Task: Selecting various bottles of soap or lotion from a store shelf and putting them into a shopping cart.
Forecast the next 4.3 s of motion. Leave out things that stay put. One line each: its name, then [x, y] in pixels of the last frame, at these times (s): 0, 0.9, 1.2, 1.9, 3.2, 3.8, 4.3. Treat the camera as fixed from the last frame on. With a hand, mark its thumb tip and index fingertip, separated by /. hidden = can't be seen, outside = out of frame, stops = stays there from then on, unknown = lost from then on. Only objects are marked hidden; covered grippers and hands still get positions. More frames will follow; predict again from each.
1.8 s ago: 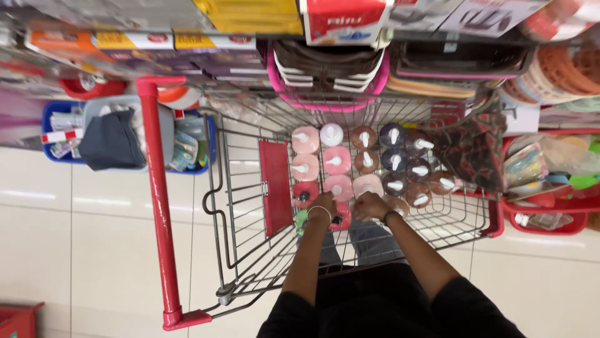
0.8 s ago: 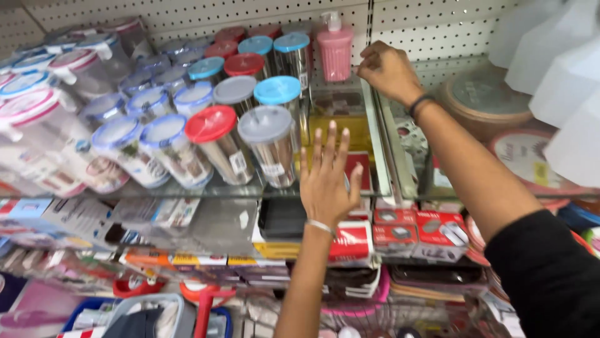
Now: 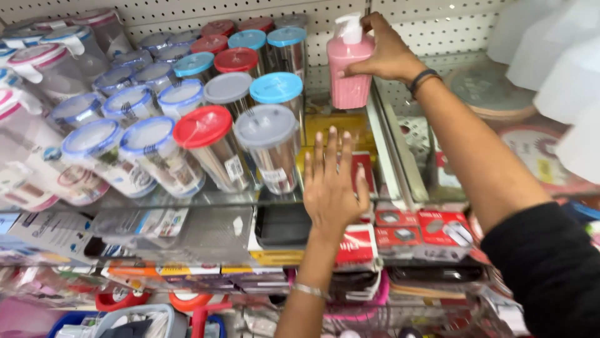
pink soap dispenser: [350, 69] outside outside outside outside outside hidden
dark cloth with red pattern: outside outside outside outside [533, 299] [431, 122] [422, 124]
left hand: [360, 172]/[346, 132] outside outside outside [525, 321]/[516, 284] [376, 182]/[353, 146] [372, 190]/[354, 158]
right hand: [343, 76]/[359, 27] outside outside outside outside/[551, 310] [417, 125]/[422, 107] [412, 130]/[425, 111]

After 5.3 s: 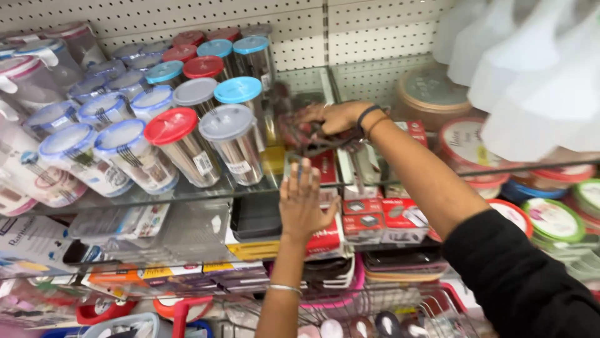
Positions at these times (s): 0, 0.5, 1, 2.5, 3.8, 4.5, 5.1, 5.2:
dark cloth with red pattern: [309, 127] [399, 126] [302, 136] [403, 96] [381, 150] [356, 158] [409, 153] [406, 148]
left hand: [338, 196]/[314, 167] [322, 193]/[294, 169] [324, 192]/[300, 168] [346, 169]/[330, 138] [321, 205]/[287, 171] [339, 223]/[348, 190] [339, 216]/[327, 171] [342, 217]/[325, 170]
right hand: [315, 140]/[297, 124] [392, 135]/[391, 115] [291, 144]/[281, 131] [382, 98]/[407, 100] [380, 157]/[379, 137] [349, 183]/[339, 162] [430, 156]/[423, 144] [423, 146]/[422, 135]

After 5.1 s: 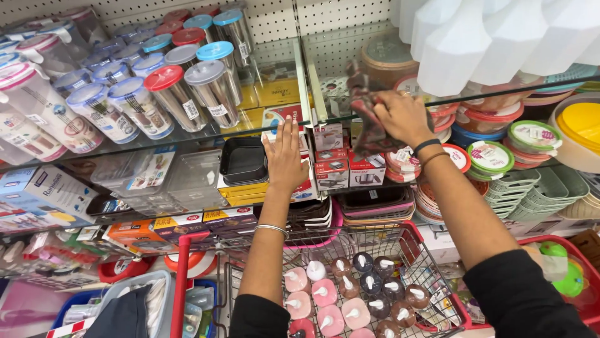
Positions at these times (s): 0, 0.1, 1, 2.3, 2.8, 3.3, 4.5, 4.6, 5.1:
dark cloth with red pattern: [375, 117] [374, 114] hidden hidden [380, 83] [372, 82] [351, 90] [364, 78] [312, 118]
brown soap dispenser with white pump: [417, 296] [417, 296] hidden [376, 266] [335, 99] [326, 89] [331, 101] [334, 96] [285, 52]
left hand: [306, 162]/[293, 122] [308, 164]/[292, 122] [346, 243]/[347, 231] [387, 295]/[363, 256] [351, 117]/[311, 77] [329, 95]/[309, 70] [311, 90]/[337, 88] [335, 99]/[327, 72] [312, 74]/[264, 35]
right hand: [375, 107]/[372, 99] [372, 101]/[373, 93] [365, 248]/[363, 240] [387, 267]/[374, 248] [370, 91]/[382, 71] [370, 94]/[386, 70] [345, 98]/[361, 58] [367, 90]/[368, 62] [313, 93]/[317, 88]

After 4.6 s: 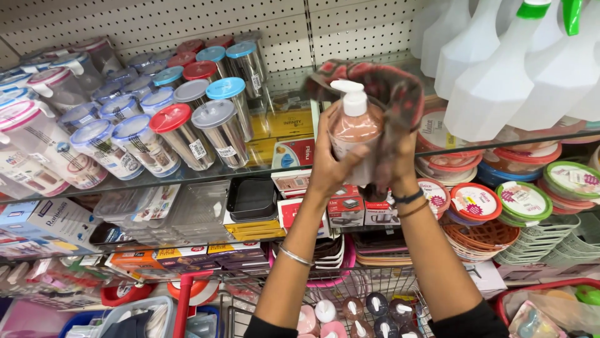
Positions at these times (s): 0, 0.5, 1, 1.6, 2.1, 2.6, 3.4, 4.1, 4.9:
dark cloth with red pattern: [389, 113] [326, 146] [294, 139] stops
brown soap dispenser with white pump: [355, 134] [300, 84] [311, 81] [372, 90] [364, 67] [366, 48] [365, 52] [371, 36] [371, 36]
left hand: [357, 137]/[346, 103] [329, 105]/[278, 65] [340, 94]/[284, 63] [358, 121]/[342, 106] [351, 124]/[339, 109] [361, 74]/[346, 62] [357, 81]/[352, 61] [355, 46]/[354, 42] [407, 321]/[404, 318]
right hand: [392, 125]/[391, 92] [328, 118]/[332, 113] [322, 139]/[343, 117] [360, 123]/[387, 86] [352, 93]/[379, 67] [362, 75]/[385, 57] [376, 71]/[374, 65] [377, 42]/[376, 44] [420, 312]/[421, 311]

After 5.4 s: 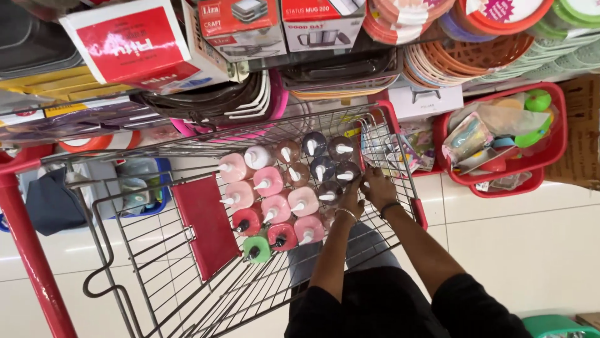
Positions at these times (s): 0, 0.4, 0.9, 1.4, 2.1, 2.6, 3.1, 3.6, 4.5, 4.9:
brown soap dispenser with white pump: [361, 191] [378, 172] [389, 7] hidden hidden hidden hidden hidden hidden hidden
left hand: [363, 202]/[360, 176] [368, 191]/[363, 158] [379, 103]/outside unknown
right hand: [362, 188]/[366, 176] [378, 187]/[384, 152] [383, 100]/outside unknown

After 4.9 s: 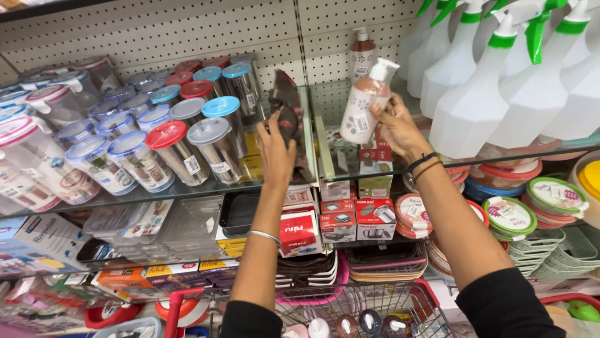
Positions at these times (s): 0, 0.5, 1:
dark cloth with red pattern: [289, 117] [275, 137] [275, 137]
brown soap dispenser with white pump: [366, 105] [344, 117] [325, 95]
left hand: [290, 143]/[274, 112] [355, 134]/[329, 99] [339, 116]/[309, 92]
right hand: [377, 103]/[379, 89] [361, 126]/[356, 107] [366, 90]/[376, 83]

